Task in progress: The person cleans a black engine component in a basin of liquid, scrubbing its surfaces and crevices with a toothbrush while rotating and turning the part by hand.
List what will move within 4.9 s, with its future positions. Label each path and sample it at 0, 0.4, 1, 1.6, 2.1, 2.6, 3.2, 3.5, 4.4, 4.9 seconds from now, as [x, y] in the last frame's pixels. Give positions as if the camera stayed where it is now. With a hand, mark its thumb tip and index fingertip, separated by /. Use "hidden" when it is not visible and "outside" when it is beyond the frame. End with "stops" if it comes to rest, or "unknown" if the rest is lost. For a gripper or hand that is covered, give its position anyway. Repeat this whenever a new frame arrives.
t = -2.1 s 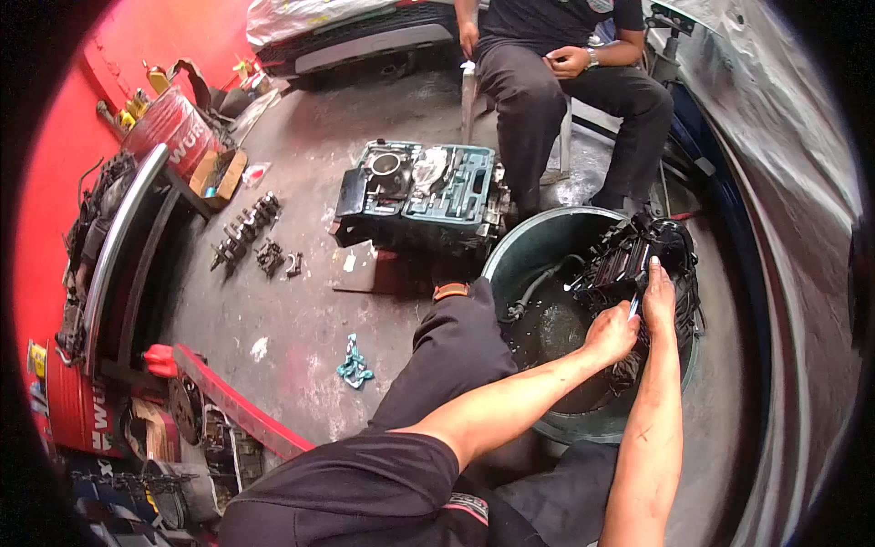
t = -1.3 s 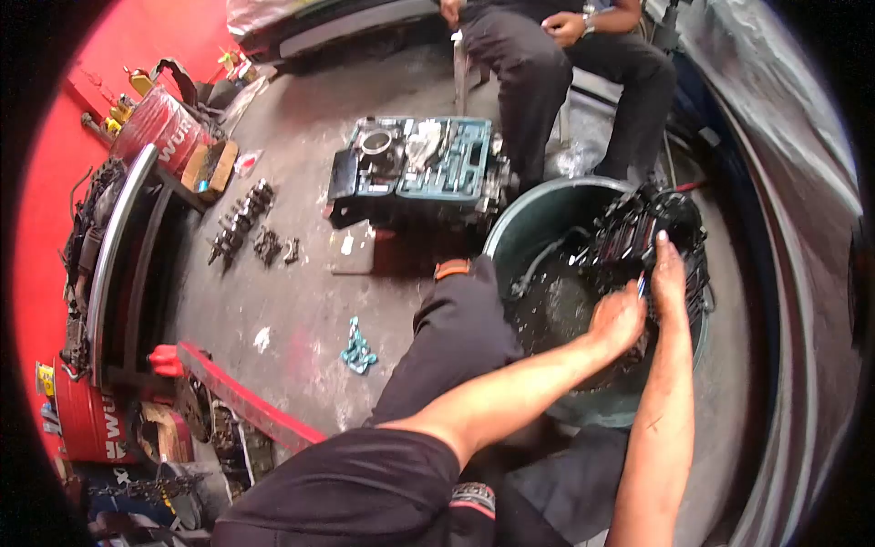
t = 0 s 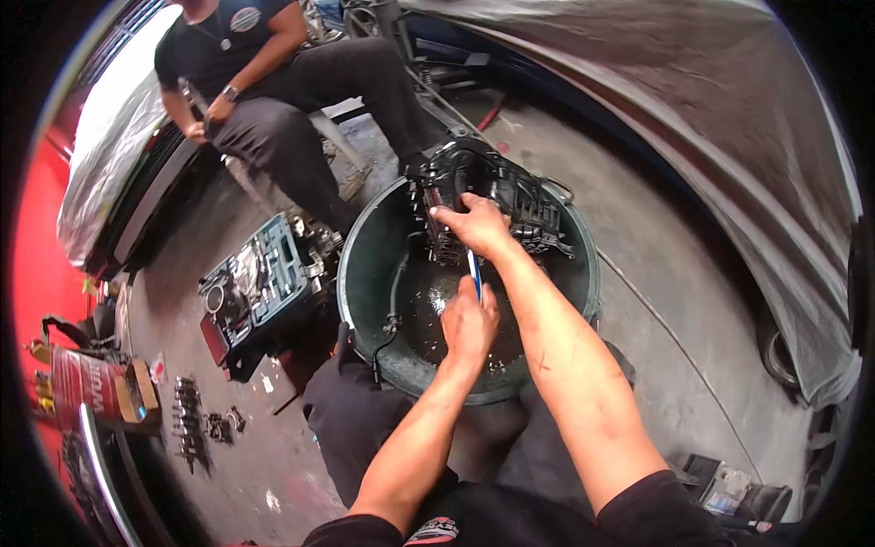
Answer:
blue and white toothbrush: [474, 271] [467, 261] [461, 281] [462, 260] [467, 271] [466, 267] [465, 268] [508, 301] [492, 302] [484, 302]
black engine intake manifold with hose: [481, 194] [482, 194] [476, 188] [442, 204] [438, 209] [440, 201] [450, 195] [467, 194] [480, 184] [470, 200]
left hand: [487, 287]/[477, 294] [476, 278]/[467, 283] [478, 311]/[471, 318] [472, 275]/[470, 279] [484, 301]/[483, 305] [482, 295]/[473, 297] [481, 299]/[473, 301] [514, 336]/[503, 337] [465, 359]/[464, 359] [481, 327]/[476, 330]

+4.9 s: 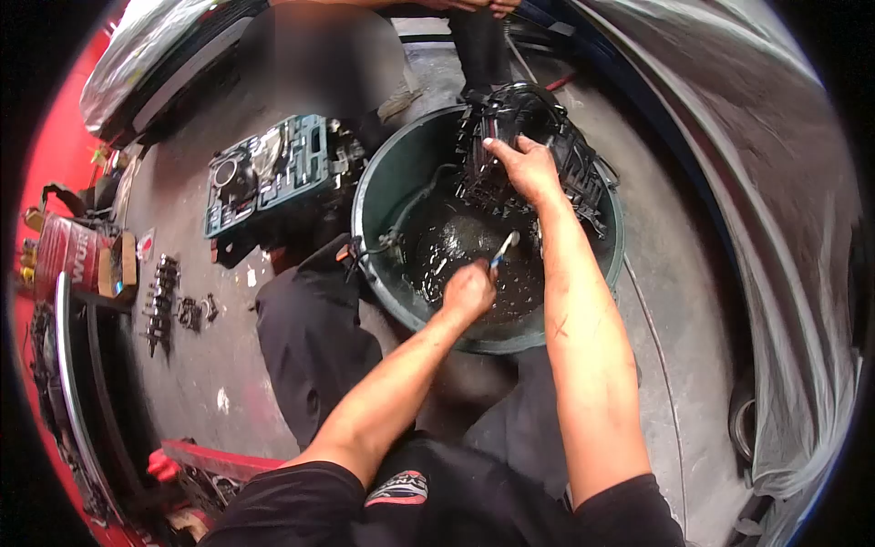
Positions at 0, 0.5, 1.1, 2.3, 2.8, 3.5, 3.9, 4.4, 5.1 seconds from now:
blue and white toothbrush: [502, 252] [479, 188] [490, 177] [497, 171] [502, 173] [454, 206] [485, 176] [481, 167] [473, 209]
black engine intake manifold with hose: [526, 144] [531, 134] [528, 127] [528, 137] [535, 134] [529, 130] [500, 134] [502, 136] [536, 136]
left hand: [492, 275]/[484, 277] [469, 218]/[456, 227] [486, 210]/[476, 214] [503, 187]/[491, 183] [507, 191]/[498, 190] [454, 236]/[446, 228] [482, 197]/[483, 204] [483, 191]/[477, 194] [471, 233]/[465, 232]
right hand: [486, 143]/[509, 142] [498, 131]/[514, 141] [502, 123]/[523, 128] [504, 126]/[507, 138] [501, 129]/[516, 138] [503, 129]/[526, 134] [501, 139]/[504, 141] [504, 142]/[517, 141] [501, 159]/[505, 151]

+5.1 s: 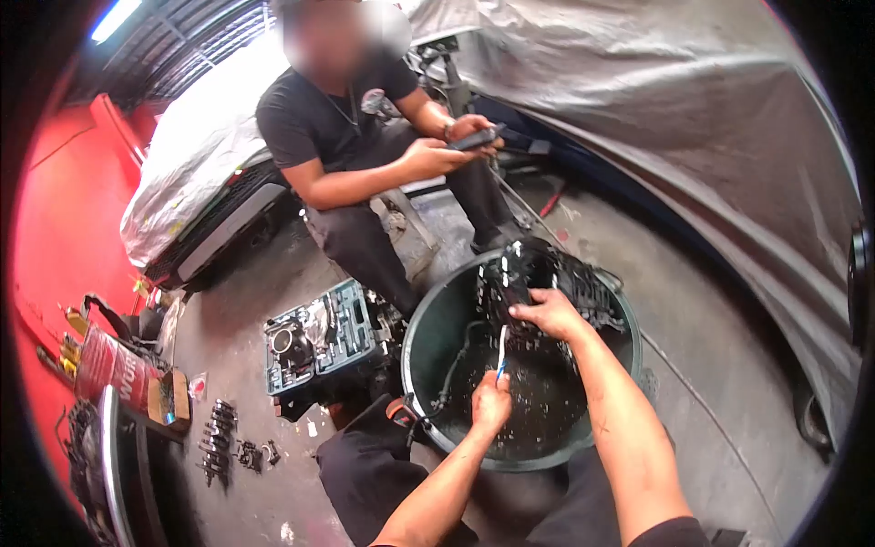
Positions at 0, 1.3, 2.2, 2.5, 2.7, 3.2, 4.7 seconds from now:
blue and white toothbrush: [502, 356] [515, 268] [511, 259] stops
left hand: [503, 376]/[499, 376] [521, 281]/[491, 259] [522, 275]/[493, 256] [519, 271]/[490, 252] stops
right hand: [512, 313]/[516, 302] [500, 347]/[510, 334] [487, 353]/[495, 332] [505, 351]/[509, 342] [503, 383]/[510, 390] [521, 361]/[525, 366] [530, 372]/[538, 369]

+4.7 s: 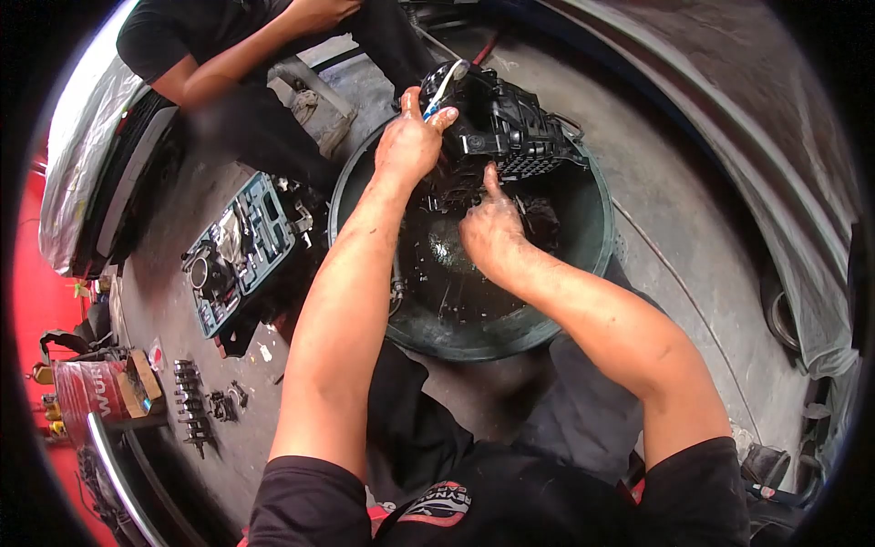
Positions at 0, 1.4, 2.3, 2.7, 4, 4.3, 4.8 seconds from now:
black engine intake manifold with hose: [498, 129] [479, 130] [475, 126] [475, 125] [485, 117] [479, 115] [477, 121]
right hand: [485, 236]/[493, 232] [480, 201]/[489, 199] [498, 210]/[509, 213] [486, 199]/[493, 198] [442, 156]/[445, 173] [442, 137]/[445, 157] [416, 205]/[422, 198]

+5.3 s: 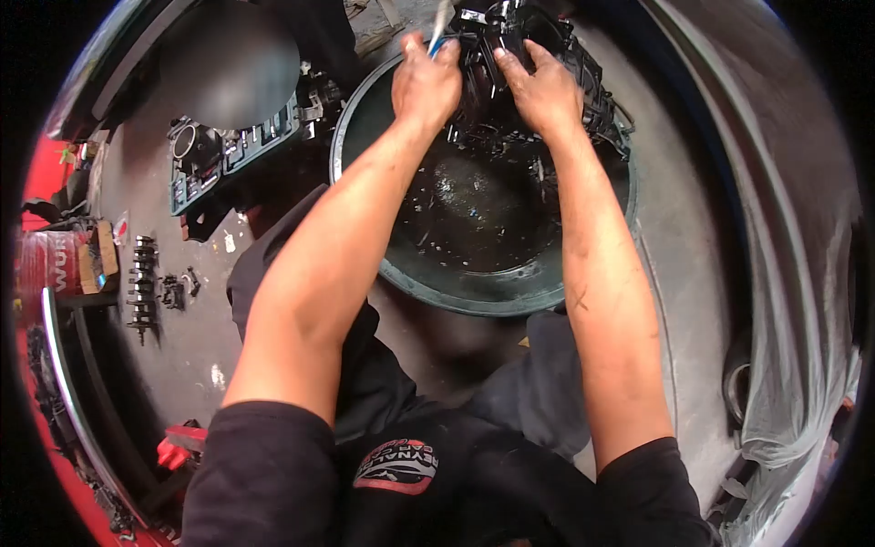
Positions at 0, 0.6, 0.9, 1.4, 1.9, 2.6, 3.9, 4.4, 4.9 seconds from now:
blue and white toothbrush: [439, 33] [461, 121] [468, 154] [478, 123] [482, 143] [457, 131] [443, 119] [443, 144] [456, 110]
black engine intake manifold with hose: [526, 75] [519, 81] [493, 72] [487, 72] [487, 76] [501, 76] [478, 83] stops
left hand: [457, 45]/[414, 37] [448, 216]/[454, 219] [471, 173]/[471, 184] [482, 141]/[479, 147] [488, 164]/[489, 172] [460, 150]/[460, 146] [446, 141]/[449, 142] [450, 158]/[458, 166] [456, 128]/[462, 138]
right hand: [496, 52]/[533, 44] [480, 55]/[533, 28] [491, 43]/[541, 21] [491, 40]/[531, 29] [507, 34]/[520, 47] [514, 33]/[549, 41] [510, 76]/[527, 61] [514, 61]/[533, 50] [514, 63]/[535, 55]

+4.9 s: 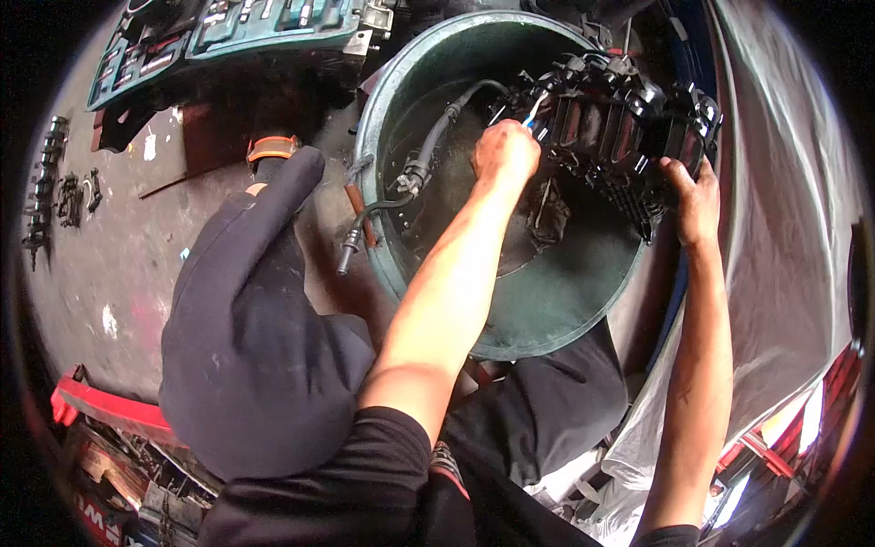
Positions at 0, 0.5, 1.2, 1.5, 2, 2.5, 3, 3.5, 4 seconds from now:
blue and white toothbrush: [533, 114] [559, 121] [507, 157] [521, 134] [526, 138] [526, 126] [444, 144] [542, 162] [566, 174]
left hand: [524, 133]/[518, 143] [554, 147]/[549, 157] [507, 181]/[504, 184] [513, 155]/[506, 157] [513, 164]/[508, 160] [511, 138]/[508, 141] [456, 170]/[459, 176] [542, 175]/[534, 178] [574, 195]/[568, 201]
right hand: [666, 161]/[673, 153] [663, 163]/[671, 154] [664, 161]/[672, 154] [666, 150]/[674, 144] [664, 156]/[671, 146] [658, 167]/[667, 153] [661, 122]/[672, 137] [660, 103]/[668, 124] [662, 98]/[676, 116]

